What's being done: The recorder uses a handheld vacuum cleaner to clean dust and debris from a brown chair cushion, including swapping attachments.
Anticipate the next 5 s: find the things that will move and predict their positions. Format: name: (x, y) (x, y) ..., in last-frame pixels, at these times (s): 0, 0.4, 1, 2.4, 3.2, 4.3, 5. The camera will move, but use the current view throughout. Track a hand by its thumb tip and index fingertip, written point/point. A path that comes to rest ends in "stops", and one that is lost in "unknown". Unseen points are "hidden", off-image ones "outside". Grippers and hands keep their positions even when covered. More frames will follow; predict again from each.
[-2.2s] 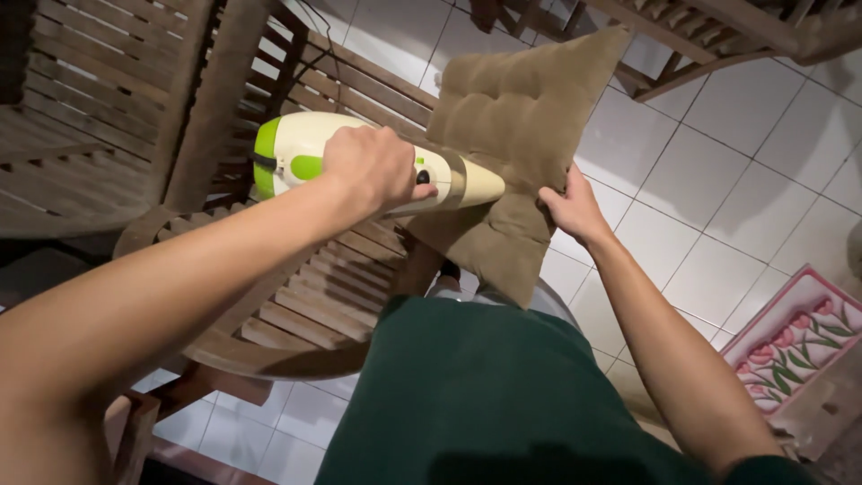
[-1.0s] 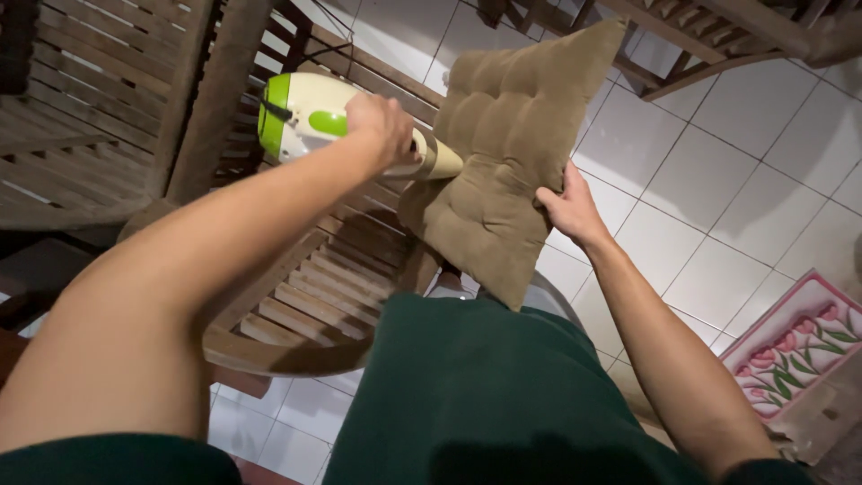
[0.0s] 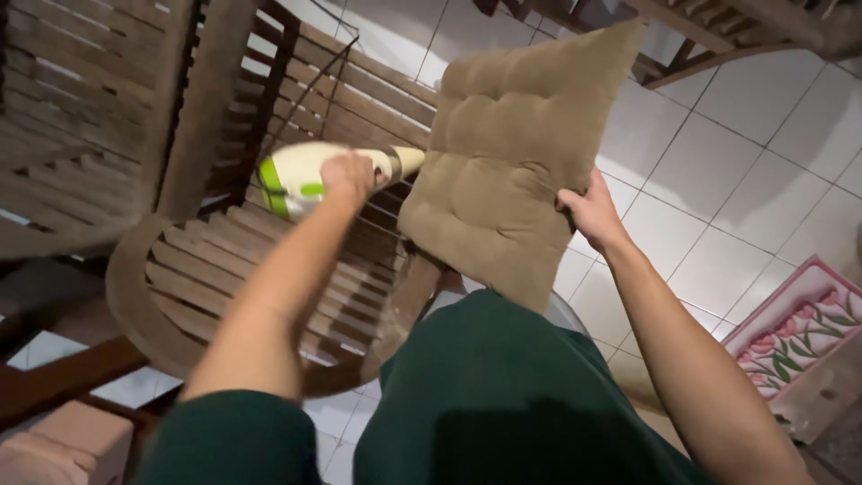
cream and green handheld vacuum: (330, 176) (314, 192) (367, 194) (387, 198) (382, 200) (349, 180) (327, 169)
brown tufted chair cushion: (512, 162) (498, 160) (478, 187) (517, 199) (535, 224) (541, 226) (538, 239)
left hand: (390, 181)/(361, 175) (349, 189)/(306, 188) (394, 207)/(326, 206) (443, 229)/(390, 208) (438, 227)/(389, 209) (411, 200)/(369, 188) (394, 180)/(354, 167)
right hand: (560, 194)/(563, 160) (534, 163)/(537, 149) (507, 204)/(515, 151) (569, 233)/(569, 202) (614, 255)/(601, 218) (636, 258)/(622, 221) (608, 238)/(647, 217)

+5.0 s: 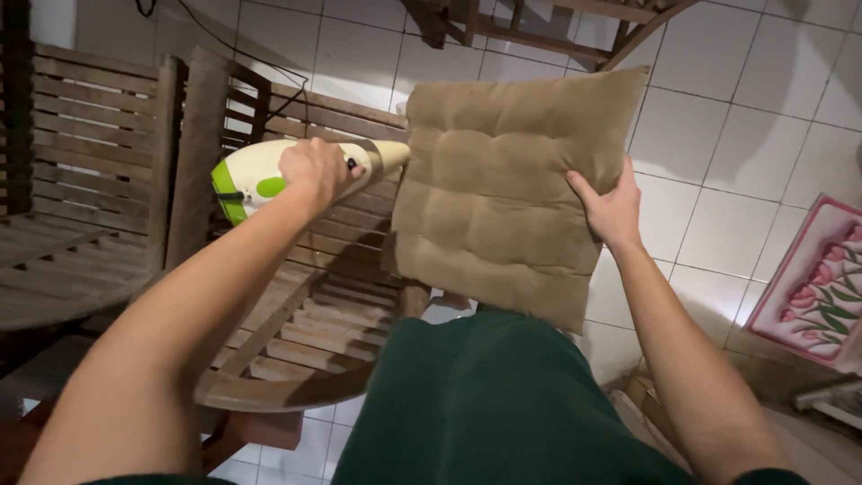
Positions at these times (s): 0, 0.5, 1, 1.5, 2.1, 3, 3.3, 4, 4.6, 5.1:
cream and green handheld vacuum: (304, 175) (339, 164) (446, 147) (419, 127) (379, 137) (309, 161) (296, 185) (182, 241) (270, 59) (345, 61)
brown tufted chair cushion: (509, 195) (504, 199) (505, 210) (495, 200) (497, 198) (498, 192) (502, 186) (345, 176) (292, 151) (292, 151)
left hand: (367, 173)/(330, 170) (390, 177)/(313, 175) (515, 174)/(457, 154) (505, 154)/(451, 133) (458, 179)/(408, 160) (368, 170)/(341, 160) (354, 184)/(311, 182) (168, 217)/(148, 278) (284, 50)/(299, 42) (317, 181)/(317, 186)
right hand: (570, 175)/(604, 149) (543, 194)/(627, 126) (540, 193)/(607, 124) (530, 190)/(569, 116) (539, 183)/(563, 122) (546, 186)/(567, 128) (555, 172)/(584, 112) (364, 146)/(346, 94) (312, 72)/(313, 54) (365, 69)/(367, 49)

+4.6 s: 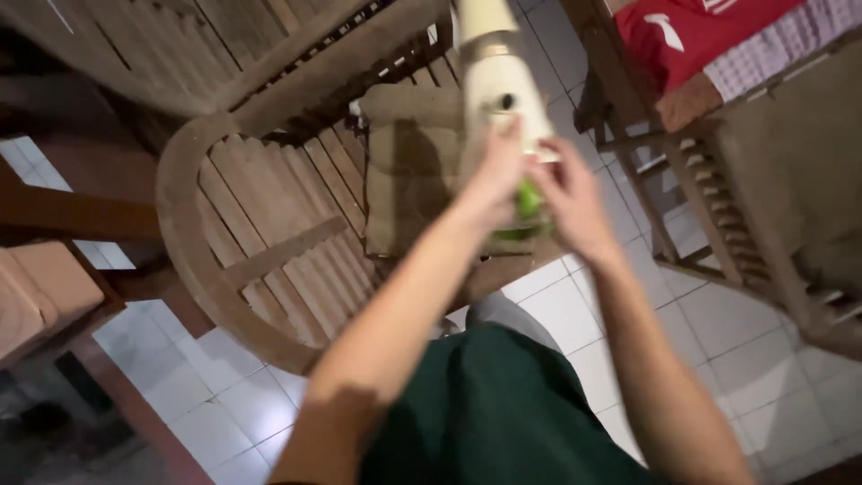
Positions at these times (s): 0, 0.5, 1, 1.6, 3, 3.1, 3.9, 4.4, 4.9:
cream and green handheld vacuum: (504, 115) (542, 149) (482, 170) (422, 104) (477, 131) (482, 133) (520, 134) (394, 71) (436, 95)
brown tufted chair cushion: (431, 172) (431, 172) (427, 159) (356, 32) (391, 59) (395, 59) (395, 63) (395, 31) (382, 57)
left hand: (521, 120)/(532, 116) (416, 178)/(410, 179) (400, 154)/(389, 150) (328, 18)/(309, 7) (328, 20)/(312, 21) (329, 21)/(313, 22) (336, 29)/(321, 33) (333, 34)/(326, 39) (332, 32)/(336, 35)
right hand: (530, 168)/(538, 146) (553, 178)/(564, 157) (467, 190)/(491, 175) (415, 125)/(441, 120) (468, 114)/(494, 128) (476, 115)/(499, 132) (499, 115)/(525, 139) (364, 66)/(402, 77) (420, 72)/(461, 81)

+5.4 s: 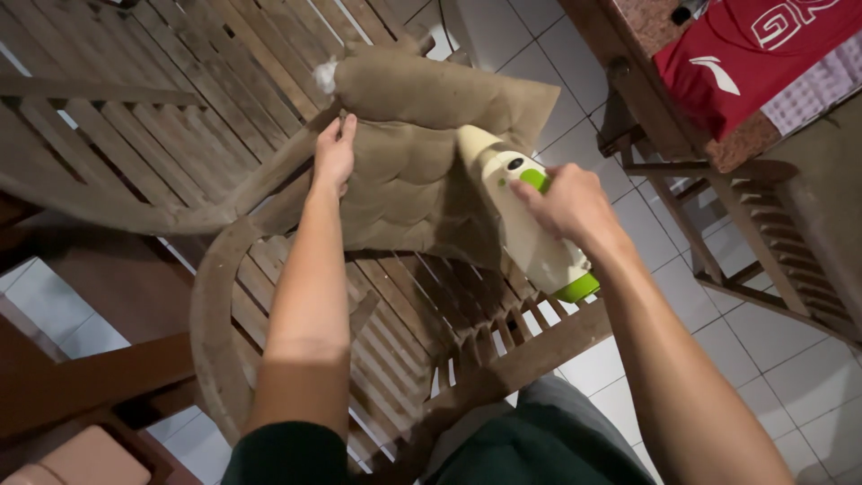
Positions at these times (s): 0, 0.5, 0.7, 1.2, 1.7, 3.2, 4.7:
cream and green handheld vacuum: (529, 209) (568, 204) (569, 205) (568, 242) (648, 294) (673, 196) (783, 322)
brown tufted chair cushion: (431, 155) (431, 158) (431, 161) (452, 170) (499, 173) (484, 229) (485, 214)
left hand: (352, 116)/(354, 117) (352, 118)/(343, 117) (359, 114)/(343, 113) (433, 95)/(411, 92) (455, 123)/(429, 114) (379, 246)/(367, 220) (452, 191)/(421, 169)
right hand: (511, 185)/(545, 194) (552, 173)/(581, 193) (561, 171)/(584, 190) (570, 251)/(586, 238) (655, 320)/(650, 288) (664, 189)/(677, 169) (817, 348)/(801, 291)

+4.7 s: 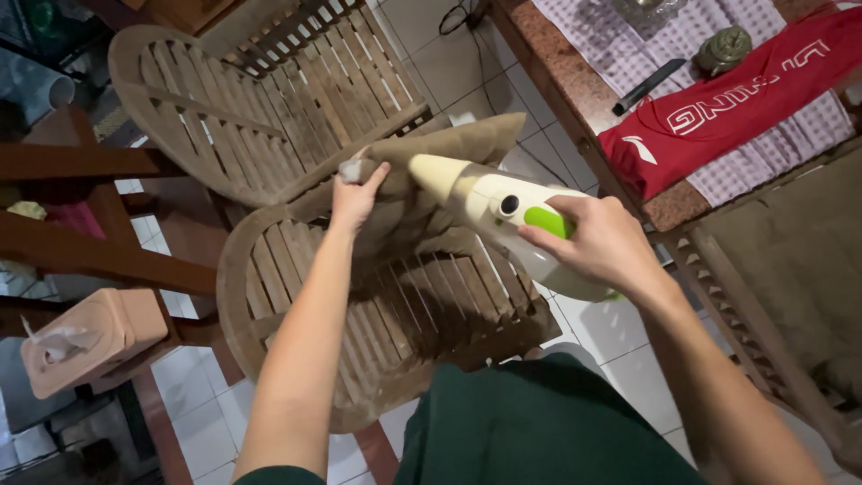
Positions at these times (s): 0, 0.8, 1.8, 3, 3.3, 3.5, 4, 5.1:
cream and green handheld vacuum: (519, 222) (530, 234) (540, 232) (562, 203) (579, 195) (589, 188) (562, 229) (670, 174)
brown tufted chair cushion: (411, 189) (409, 199) (411, 216) (402, 223) (393, 216) (387, 211) (392, 201) (378, 196)
left hand: (386, 164)/(373, 153) (383, 195)/(376, 175) (355, 230)/(358, 211) (330, 263)/(331, 239) (317, 241)/(319, 226) (316, 207)/(308, 193) (328, 194)/(308, 192) (559, 67)/(597, 96)
right hand: (523, 229)/(541, 214) (511, 238)/(538, 216) (527, 225)/(557, 204) (547, 182)/(575, 169) (557, 166)/(586, 165) (584, 180)/(601, 194) (584, 219)/(567, 243) (739, 183)/(724, 181)

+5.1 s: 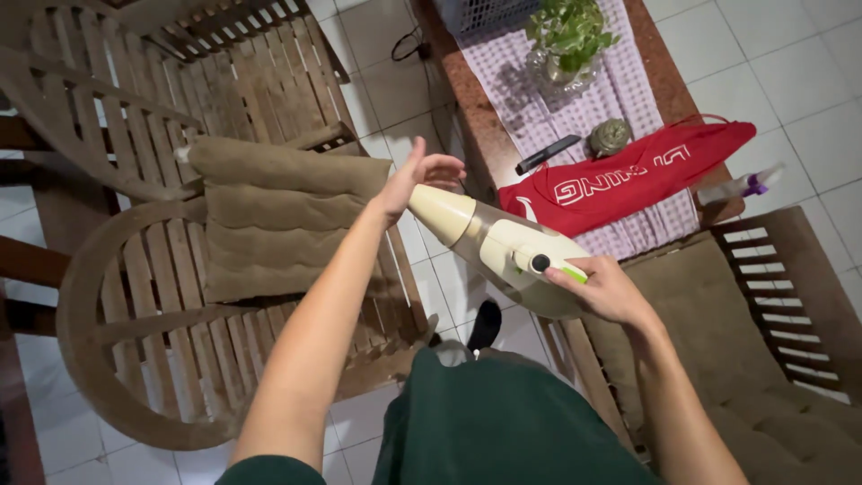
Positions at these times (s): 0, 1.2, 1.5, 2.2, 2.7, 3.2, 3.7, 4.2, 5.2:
cream and green handheld vacuum: (509, 252) (501, 118) (504, 94) stops
brown tufted chair cushion: (285, 218) (285, 218) (285, 218) (285, 218) (285, 218) (278, 221) (262, 181) outside outside
left hand: (421, 140)/(462, 170) (402, 117)/(400, 115) (402, 108)/(402, 105) (410, 110)/(410, 107) (355, 175)/(351, 171) (287, 268)/(285, 268) (260, 268)/(271, 278) (293, 46)/(279, 53) outside
right hand: (551, 274)/(548, 267) (498, 109)/(510, 133) (502, 101)/(510, 114) (504, 93)/(532, 74) (372, 116)/(372, 71) (304, 186)/(301, 147) (298, 135)/(288, 121) outside outside

